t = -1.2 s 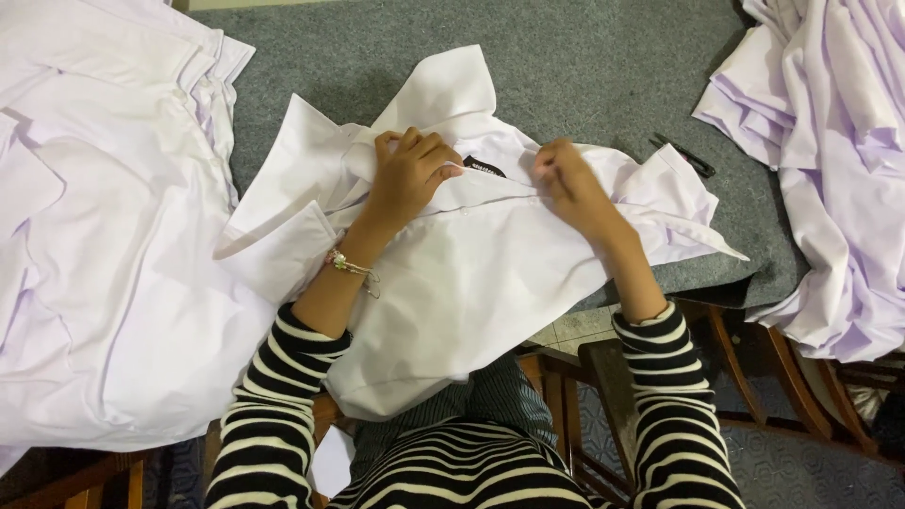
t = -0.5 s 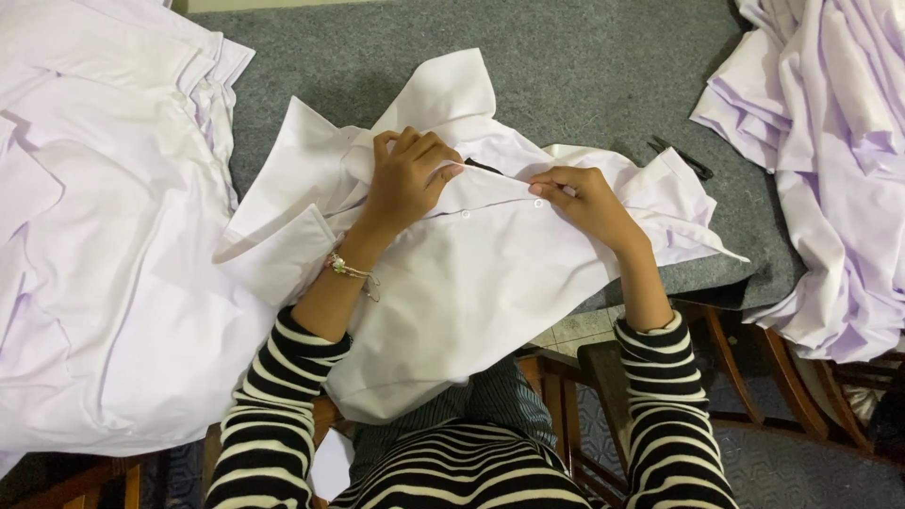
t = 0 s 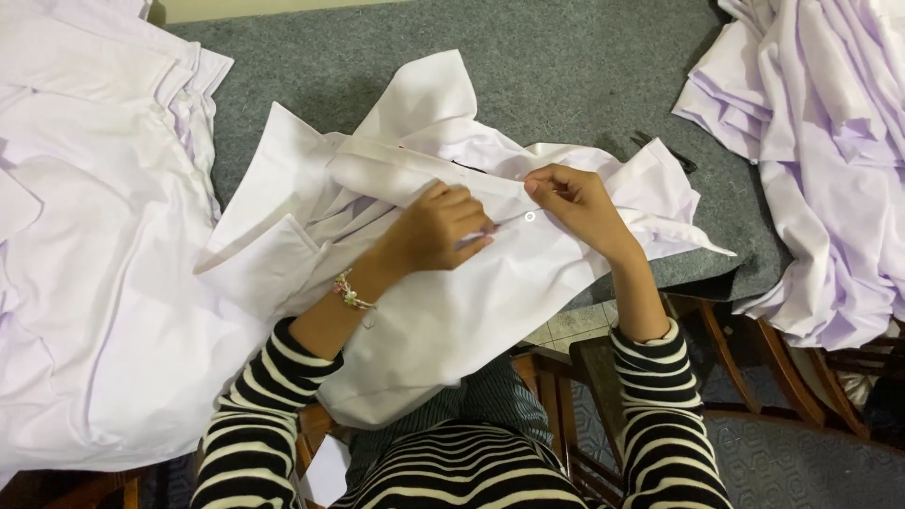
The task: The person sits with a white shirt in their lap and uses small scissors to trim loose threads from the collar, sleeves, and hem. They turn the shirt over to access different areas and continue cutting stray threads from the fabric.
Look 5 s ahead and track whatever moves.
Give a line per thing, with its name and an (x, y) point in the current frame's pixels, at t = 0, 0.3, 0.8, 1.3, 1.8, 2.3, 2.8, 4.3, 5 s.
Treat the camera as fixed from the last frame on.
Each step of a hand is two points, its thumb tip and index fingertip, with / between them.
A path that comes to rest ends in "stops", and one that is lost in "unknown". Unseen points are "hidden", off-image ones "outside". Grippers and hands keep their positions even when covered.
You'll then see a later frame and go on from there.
white shirt with crest badge: (438, 252) (445, 252) (445, 253) (440, 248) (454, 249) (450, 269) (454, 261) (445, 222) (451, 214)
left hand: (493, 236)/(484, 228) (486, 216)/(478, 180) (477, 206)/(470, 195) (466, 194)/(461, 184) (444, 227)/(437, 218) (388, 308)/(404, 293) (405, 120)/(377, 118) (285, 283)/(268, 232) (242, 230)/(216, 214)
right hand: (529, 190)/(521, 185) (521, 211)/(516, 203) (482, 207)/(487, 196) (587, 115)/(588, 110) (601, 251)/(595, 228) (650, 291)/(621, 273) (626, 181)/(621, 183) (652, 258)/(639, 245) (764, 211)/(710, 196)

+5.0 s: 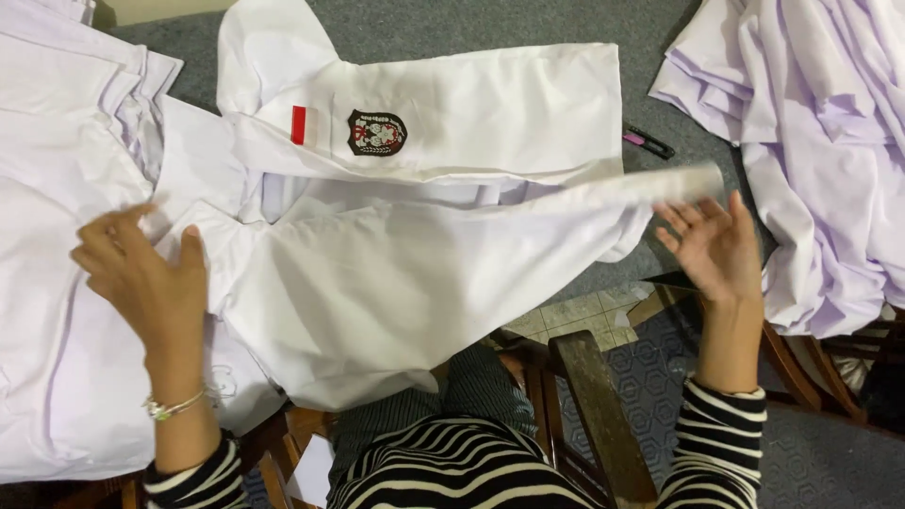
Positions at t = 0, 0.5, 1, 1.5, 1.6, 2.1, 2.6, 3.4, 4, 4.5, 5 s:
left hand: (190, 237)/(161, 221) (448, 370)/(434, 344) (392, 373)/(398, 366) (448, 325)/(448, 314) (465, 282)/(471, 270) (482, 186)/(482, 181) (480, 108)/(469, 116) (481, 209)/(473, 212) (234, 83)/(183, 58) (217, 70)/(210, 86) (208, 80)/(200, 93)
right hand: (731, 197)/(678, 182) (628, 235)/(625, 242) (720, 241)/(718, 245) (658, 254)/(690, 234) (619, 262)/(622, 249) (626, 246)/(629, 243) (644, 185)/(657, 171) (635, 173)/(644, 169) (589, 96)/(587, 88) (617, 99)/(628, 114) (631, 114)/(626, 108)

